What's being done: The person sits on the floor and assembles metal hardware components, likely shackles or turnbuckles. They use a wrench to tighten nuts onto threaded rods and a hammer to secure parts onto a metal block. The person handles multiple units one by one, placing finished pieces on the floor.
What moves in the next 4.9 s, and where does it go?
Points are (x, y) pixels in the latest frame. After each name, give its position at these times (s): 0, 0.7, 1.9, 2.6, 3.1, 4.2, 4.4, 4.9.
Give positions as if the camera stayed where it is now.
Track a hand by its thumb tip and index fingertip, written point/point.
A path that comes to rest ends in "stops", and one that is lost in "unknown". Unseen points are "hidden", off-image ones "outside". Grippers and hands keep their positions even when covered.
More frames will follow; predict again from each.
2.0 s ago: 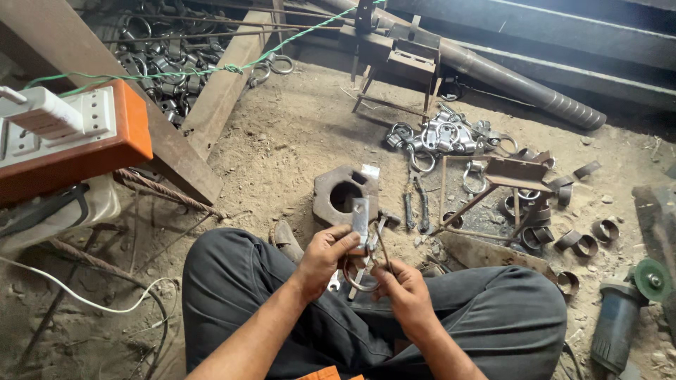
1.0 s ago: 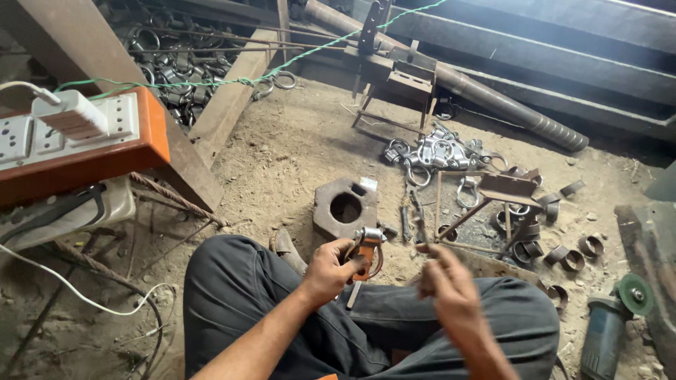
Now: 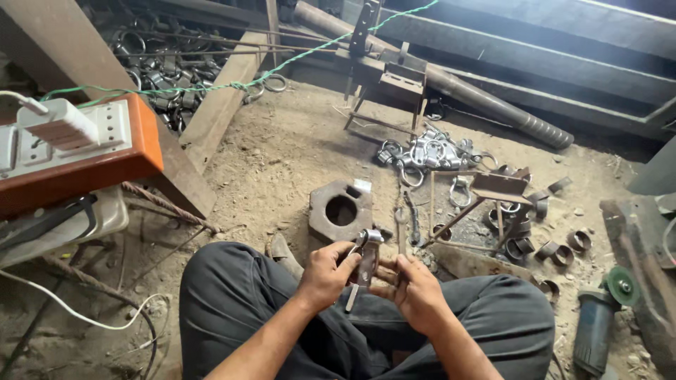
dark open-end wrench: (401, 236) (428, 260) (467, 240) (401, 253) hidden (421, 252) (405, 274) (441, 249)
steel ring shackle with flat strap: (367, 256) (358, 247) (354, 244) (360, 248) (356, 245) (378, 265) (378, 269) (382, 269)
left hand: (358, 255)/(362, 252) (346, 242)/(344, 241) (348, 236)/(347, 239) (362, 250)/(349, 249) (334, 235)/(330, 252) (365, 254)/(369, 271) stops
right hand: (402, 257)/(385, 253) (441, 251)/(434, 255) (461, 252)/(446, 252) (405, 273)/(398, 276) (459, 263)/(450, 258) (388, 266)/(392, 260) (387, 271)/(393, 257) (407, 263)/(406, 262)

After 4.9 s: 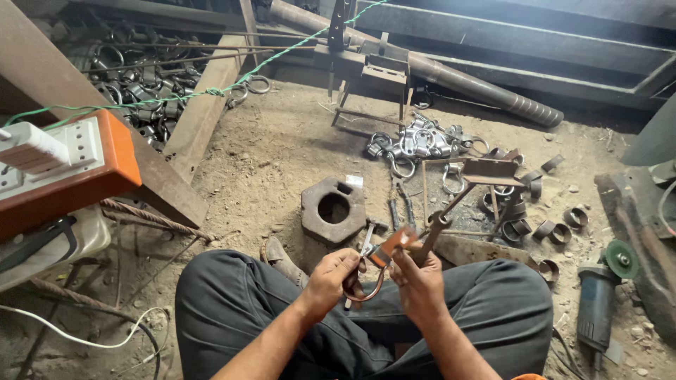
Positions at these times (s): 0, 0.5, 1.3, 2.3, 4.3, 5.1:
dark open-end wrench: (431, 237) (402, 248) (396, 246) (412, 244) (384, 231) (379, 234)
steel ring shackle with flat strap: (373, 264) (359, 260) (342, 249) (387, 246) hidden hidden
left hand: (355, 254)/(361, 271) (339, 244)/(362, 251) (337, 235)/(343, 240) (376, 243)/(393, 239) (359, 251)/(362, 230) unknown
right hand: (398, 255)/(397, 253) (385, 262)/(379, 263) (383, 259)/(373, 259) (404, 255)/(394, 252) (385, 246)/(391, 244) (385, 250)/(389, 240)

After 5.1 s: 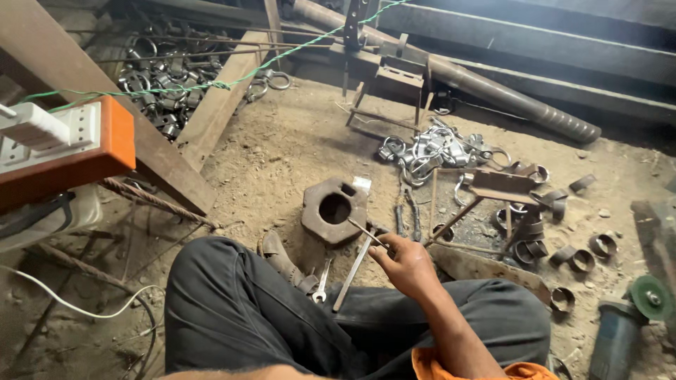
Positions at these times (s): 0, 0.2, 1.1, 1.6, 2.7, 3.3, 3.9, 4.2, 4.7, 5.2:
dark open-end wrench: (369, 234) (365, 240) (352, 260) hidden hidden hidden (360, 226) (368, 222) (394, 221) (373, 240)
steel ring shackle with flat strap: hidden hidden hidden hidden hidden hidden hidden hidden (303, 193) (342, 233)
right hand: (371, 251)/(379, 241) (378, 255)/(375, 239) (360, 256)/(361, 247) (351, 254)/(352, 248) (351, 253)/(353, 247) (354, 249)/(356, 243) (372, 239)/(370, 228) (382, 236)/(380, 228) (394, 238)/(388, 236) (367, 253)/(363, 247)

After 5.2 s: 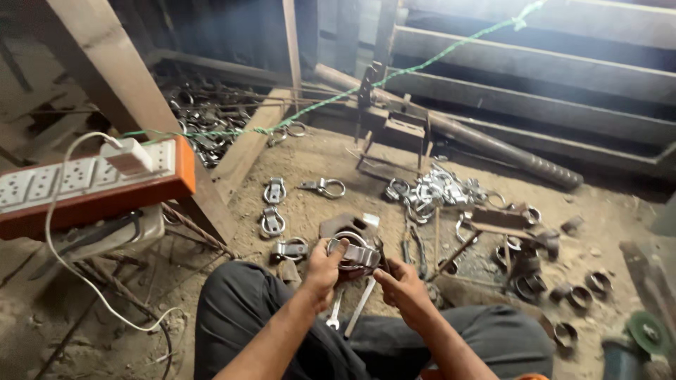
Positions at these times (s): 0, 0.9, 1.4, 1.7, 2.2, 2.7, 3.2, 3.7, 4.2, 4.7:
dark open-end wrench: (382, 259) (364, 264) (349, 273) (347, 268) (341, 268) (369, 295) (355, 275) (344, 293) (345, 310) (407, 330)
steel ring shackle with flat strap: (354, 252) (348, 292) (333, 276) (334, 274) (335, 279) (333, 311) (336, 284) (332, 292) (339, 310) (352, 347)
left hand: (345, 238)/(346, 239) (359, 273)/(351, 279) (321, 240)/(332, 260) (322, 242)/(332, 260) (326, 239)/(338, 263) (352, 273)/(357, 297) (328, 247)/(337, 270) (313, 260)/(325, 280) (322, 265)/(337, 290) (366, 330)/(380, 333)
right hand: (377, 270)/(372, 266) (360, 282)/(358, 281) (358, 279)/(357, 271) (347, 282)/(345, 265) (350, 280)/(341, 264) (369, 281)/(375, 270) (367, 291)/(363, 274) (348, 314)/(342, 288) (355, 324)/(352, 303) (420, 299)/(417, 293)

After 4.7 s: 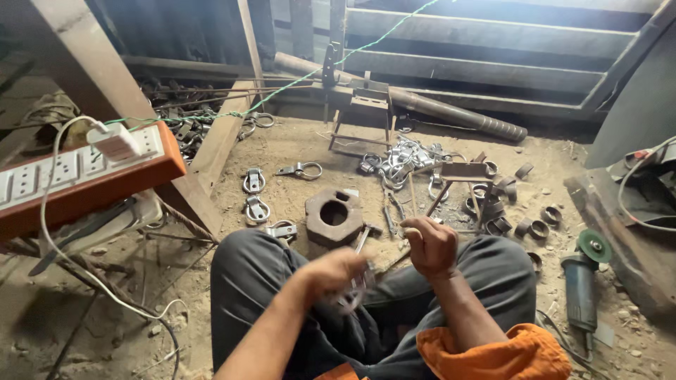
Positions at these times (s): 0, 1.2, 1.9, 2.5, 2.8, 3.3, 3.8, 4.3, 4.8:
dark open-end wrench: (399, 256) (364, 215) (368, 211) (368, 208) (370, 206) (374, 207) (369, 208) (365, 214) (364, 215)
steel ring shackle with flat strap: (352, 291) (343, 239) stops
left hand: (362, 274)/(375, 274) (340, 210)/(343, 231) (341, 211)/(343, 230) (342, 210)/(344, 231) (341, 211)/(344, 230) (340, 211)/(345, 229) (337, 214)/(340, 232) stops
right hand: (405, 226)/(402, 224) (351, 229)/(352, 228) (353, 224)/(353, 223) (353, 221)/(353, 221) (355, 220)/(354, 219) (356, 222)/(355, 217) (353, 224)/(353, 218) (350, 225)/(351, 223) (349, 229)/(350, 224)

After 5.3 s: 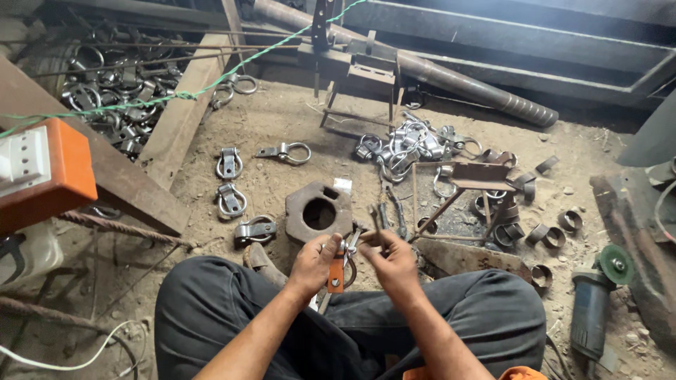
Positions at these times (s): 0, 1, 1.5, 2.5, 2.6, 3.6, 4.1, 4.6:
dark open-end wrench: (378, 231) (367, 234) (399, 241) (360, 248) (395, 224) (378, 235) (401, 225) (391, 230)
steel ring shackle with flat strap: (341, 266) (331, 251) (328, 257) (336, 261) (345, 261) (356, 254) (377, 236) (366, 244)
left hand: (337, 235)/(342, 255) (313, 219)/(329, 236) (308, 219)/(328, 239) (317, 229)/(335, 244) (322, 232)/(339, 242) (340, 235)/(343, 235) (318, 224)/(325, 235) (349, 248)/(356, 239)
right hand: (359, 247)/(361, 242) (372, 250)/(362, 241) (389, 249)/(386, 241) (371, 256)/(364, 250) (373, 249)/(368, 243) (358, 256)/(361, 246) (380, 240)/(383, 235) (371, 248)/(374, 242)

